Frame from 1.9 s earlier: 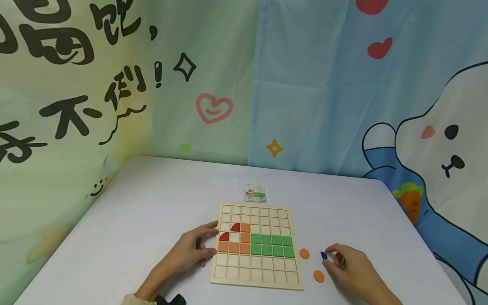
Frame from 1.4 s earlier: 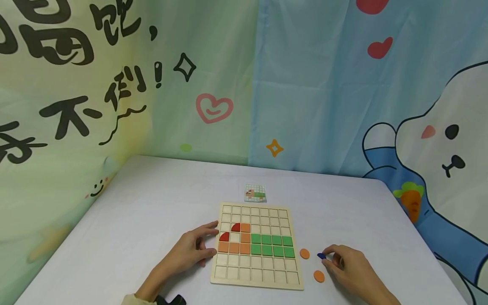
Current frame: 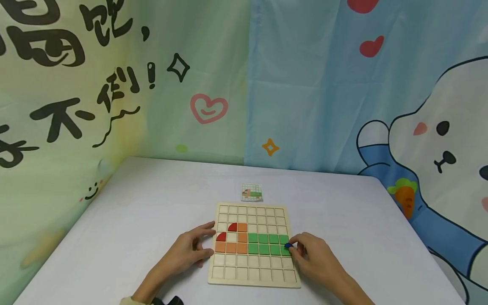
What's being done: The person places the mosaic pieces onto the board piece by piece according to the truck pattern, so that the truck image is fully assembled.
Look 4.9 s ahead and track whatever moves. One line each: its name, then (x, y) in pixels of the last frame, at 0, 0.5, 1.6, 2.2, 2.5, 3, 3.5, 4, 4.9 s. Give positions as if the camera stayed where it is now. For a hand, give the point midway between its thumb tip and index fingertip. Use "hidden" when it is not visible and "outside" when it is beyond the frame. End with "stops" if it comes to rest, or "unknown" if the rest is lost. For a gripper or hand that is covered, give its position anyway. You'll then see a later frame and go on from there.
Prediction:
small blue semicircle tile: (288, 246) (260, 241) (231, 238) stops
right hand: (293, 245) (266, 240) (238, 237) (239, 238) (247, 236) (283, 242) (303, 248) (304, 250) (300, 249)

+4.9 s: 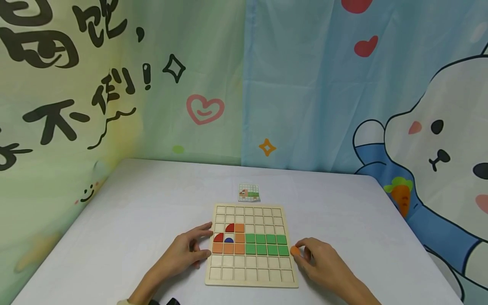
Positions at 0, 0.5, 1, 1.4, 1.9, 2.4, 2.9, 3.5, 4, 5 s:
orange round tile: (295, 252) (283, 254) (276, 260) (275, 261) (273, 261) (274, 262) (274, 262) (274, 262) (274, 262) hidden
orange round tile: (313, 273) (313, 273) (313, 273) (313, 273) (313, 273) (313, 273) (313, 273) (314, 272) (296, 267) (242, 259)
right hand: (297, 248) (286, 252) (280, 259) (278, 260) (278, 260) (288, 259) (307, 267) (315, 272) (297, 266) (245, 257)

